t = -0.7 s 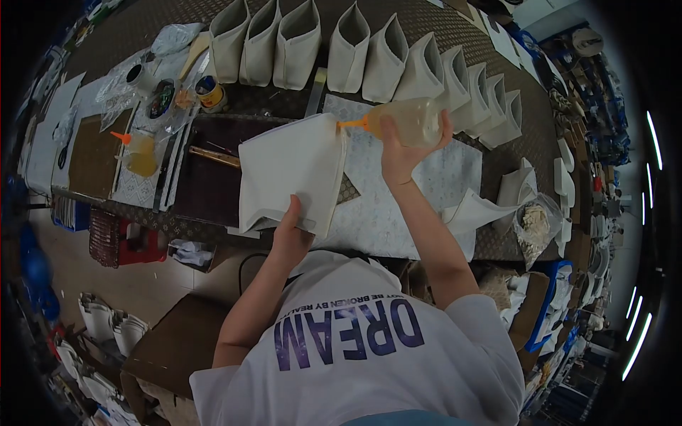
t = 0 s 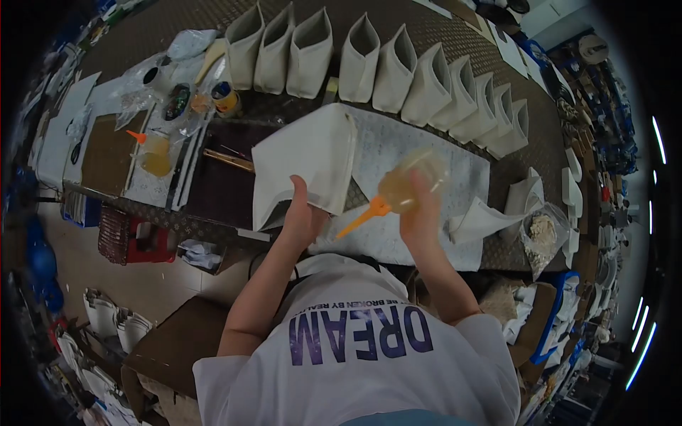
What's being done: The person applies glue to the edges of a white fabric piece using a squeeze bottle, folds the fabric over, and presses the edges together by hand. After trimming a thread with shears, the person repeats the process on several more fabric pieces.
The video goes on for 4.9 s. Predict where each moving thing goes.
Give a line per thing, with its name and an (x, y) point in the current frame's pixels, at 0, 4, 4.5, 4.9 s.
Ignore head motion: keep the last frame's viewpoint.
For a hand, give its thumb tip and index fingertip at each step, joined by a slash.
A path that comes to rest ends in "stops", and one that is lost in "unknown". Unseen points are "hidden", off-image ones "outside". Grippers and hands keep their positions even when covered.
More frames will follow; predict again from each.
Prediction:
white fabric pouch: (306, 167) (295, 125) stops
left hand: (309, 176)/(329, 167) (143, 31)/(120, 20) (161, 47)/(142, 38) (211, 51)/(204, 44)

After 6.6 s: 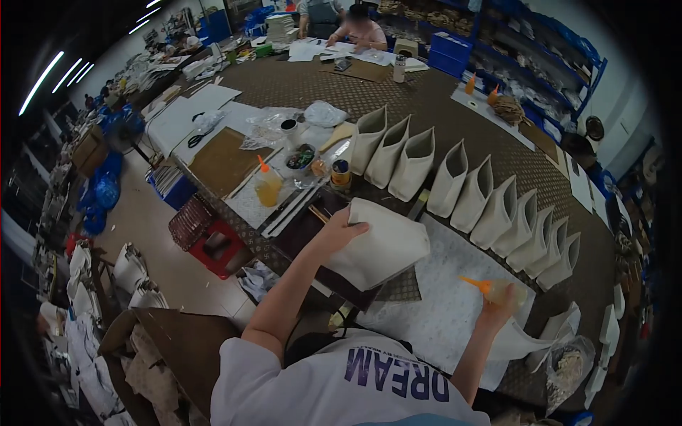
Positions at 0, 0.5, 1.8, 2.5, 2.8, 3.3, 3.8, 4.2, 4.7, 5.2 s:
squeeze glue bottle with orange nozzle: (502, 293) (512, 234) (447, 223) (446, 201) (438, 221) (432, 262) (457, 210) (443, 189) (450, 253) (496, 285)
white fabric pouch: (375, 245) (374, 262) (375, 265) (373, 263) (375, 257) (378, 250) (375, 262) (374, 258) (377, 247) (376, 244)
left hand: (370, 228)/(372, 220) (380, 217)/(380, 220) (393, 222)/(392, 224) (389, 218)/(389, 220) (389, 211)/(389, 210) (388, 201)/(388, 204) (389, 214)/(385, 221) (387, 211)/(383, 217) (383, 201)/(381, 206) (367, 262)/(353, 251)
right hand: (512, 288)/(513, 283) (516, 233)/(523, 224) (437, 220)/(467, 198) (434, 195)/(471, 180) (424, 219)/(464, 198) (414, 266)/(460, 245) (449, 206)/(476, 196) (434, 187)/(467, 172) (438, 254)/(473, 236) (507, 279)/(504, 275)

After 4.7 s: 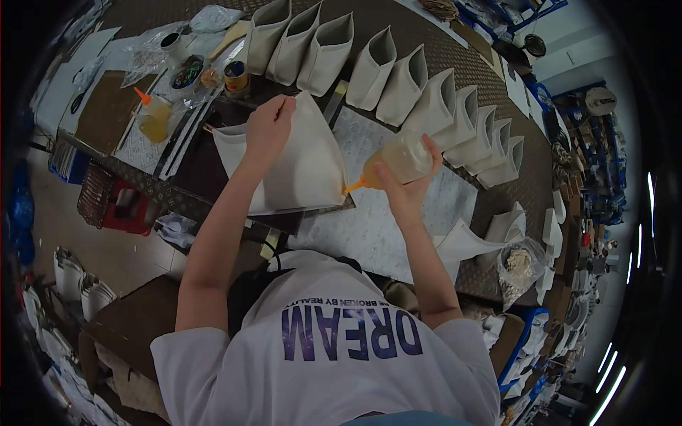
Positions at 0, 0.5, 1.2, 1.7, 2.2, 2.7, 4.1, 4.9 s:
squeeze glue bottle with orange nozzle: (397, 163) (450, 193) (473, 186) (460, 122) (432, 105) (433, 122) (431, 133) (408, 197)
white fabric pouch: (293, 160) (299, 155) (280, 123) (311, 152) (310, 167) (312, 167) (316, 168) (322, 158)
left hand: (293, 100)/(290, 108) (284, 183)/(263, 172) (226, 126)/(254, 111) (298, 167)/(310, 163) (314, 187)/(319, 190) (313, 187)/(324, 188) (309, 186)/(320, 189) (319, 170)/(340, 174)
right hand: (382, 165)/(426, 139) (464, 188)/(457, 181) (486, 183)/(482, 177) (457, 118)/(480, 113) (419, 100)/(457, 91) (428, 112)/(455, 111) (430, 123)/(454, 130) (409, 191)/(430, 178)

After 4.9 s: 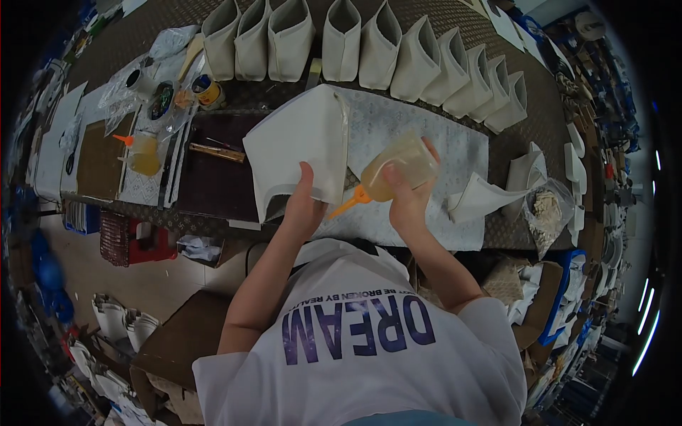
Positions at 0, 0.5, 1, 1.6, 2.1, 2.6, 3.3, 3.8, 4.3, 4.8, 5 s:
squeeze glue bottle with orange nozzle: (397, 168) (457, 93) (403, 52) (388, 52) (382, 109) (386, 172) (392, 42) (375, 44) (357, 75) (361, 114) (373, 134)
white fabric pouch: (299, 149) (279, 126) (294, 182) (298, 179) (292, 166) (292, 156) (297, 177) (294, 173) (294, 166) (297, 154) (296, 152)
left hand: (298, 163)/(325, 159) (274, 139)/(269, 129) (290, 130)/(289, 123) (296, 126)/(295, 120) (286, 106)/(286, 102) (280, 95)/(280, 93) (283, 118)/(285, 120) (280, 116)/(281, 116) (280, 107)/(282, 106) (281, 96)/(282, 97) (282, 94)/(282, 95)
right hand: (395, 163)/(420, 141) (470, 86)/(463, 73) (392, 46)/(430, 30) (366, 47)/(428, 22) (355, 114)/(416, 68) (356, 181)/(422, 134) (373, 34)/(414, 23) (348, 47)/(394, 17) (331, 81)/(379, 36) (334, 132)/(388, 72) (345, 150)/(395, 99)

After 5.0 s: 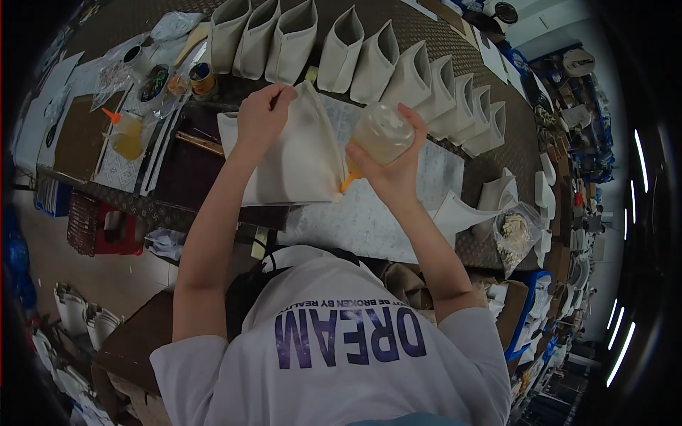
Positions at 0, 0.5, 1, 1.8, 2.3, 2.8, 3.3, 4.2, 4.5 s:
squeeze glue bottle with orange nozzle: (378, 138) (419, 84) (480, 198) (484, 324) (484, 311) (494, 285) (499, 272) (449, 177) (431, 138)
white fabric pouch: (289, 151) (294, 166) (342, 147) (540, 144) (505, 141) stops
white fabric pouch: (461, 216) (461, 216) (461, 216) (461, 216) (461, 216) (429, 175) (370, 169) (384, 185) (358, 171)
left hand: (292, 90)/(289, 92) (305, 103)/(303, 105) (374, 101)/(370, 98) (555, 132)/(554, 130) (510, 185)/(514, 183) (425, 175)/(427, 161) (349, 186)/(342, 171) (366, 163)/(379, 170) (336, 145)/(363, 153)
right hand: (350, 149)/(402, 110) (396, 87)/(455, 65) (490, 201)/(485, 188) (492, 332)/(486, 327) (494, 317)/(486, 313) (506, 290)/(499, 284) (517, 266)/(508, 259) (471, 178)/(458, 170) (454, 133)/(432, 123)

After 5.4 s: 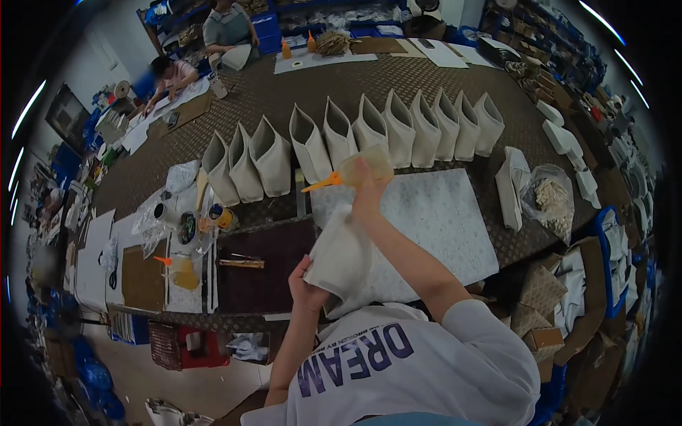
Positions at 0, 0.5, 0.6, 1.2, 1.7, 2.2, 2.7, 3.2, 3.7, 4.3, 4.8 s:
squeeze glue bottle with orange nozzle: (363, 168) (344, 160) (330, 170) (311, 180) (346, 188) (354, 225) (353, 204) (333, 179) (347, 234) (341, 162) (323, 160)
white fabric pouch: (341, 256) (280, 263) (284, 265) (286, 269) (285, 264) (287, 256) (284, 259) (283, 262) (284, 253) (272, 246) (289, 276)
left hand: (304, 257)/(322, 247) (282, 278)/(291, 271) (287, 284)/(296, 277) (292, 285)/(304, 280) (284, 278)/(304, 271) (287, 269)/(307, 258) (279, 275)/(298, 266) (277, 277)/(298, 269) (282, 267)/(302, 256) (247, 233)/(247, 224) (283, 234)/(285, 229)
right hand: (362, 159)/(384, 154) (332, 166)/(361, 133) (317, 176)/(345, 141) (298, 190)/(322, 151) (332, 183)/(361, 168) (340, 223)/(369, 200) (343, 198)/(356, 189) (320, 177)/(353, 157) (334, 232)/(359, 208) (337, 153)/(345, 141) (308, 164)/(333, 133)

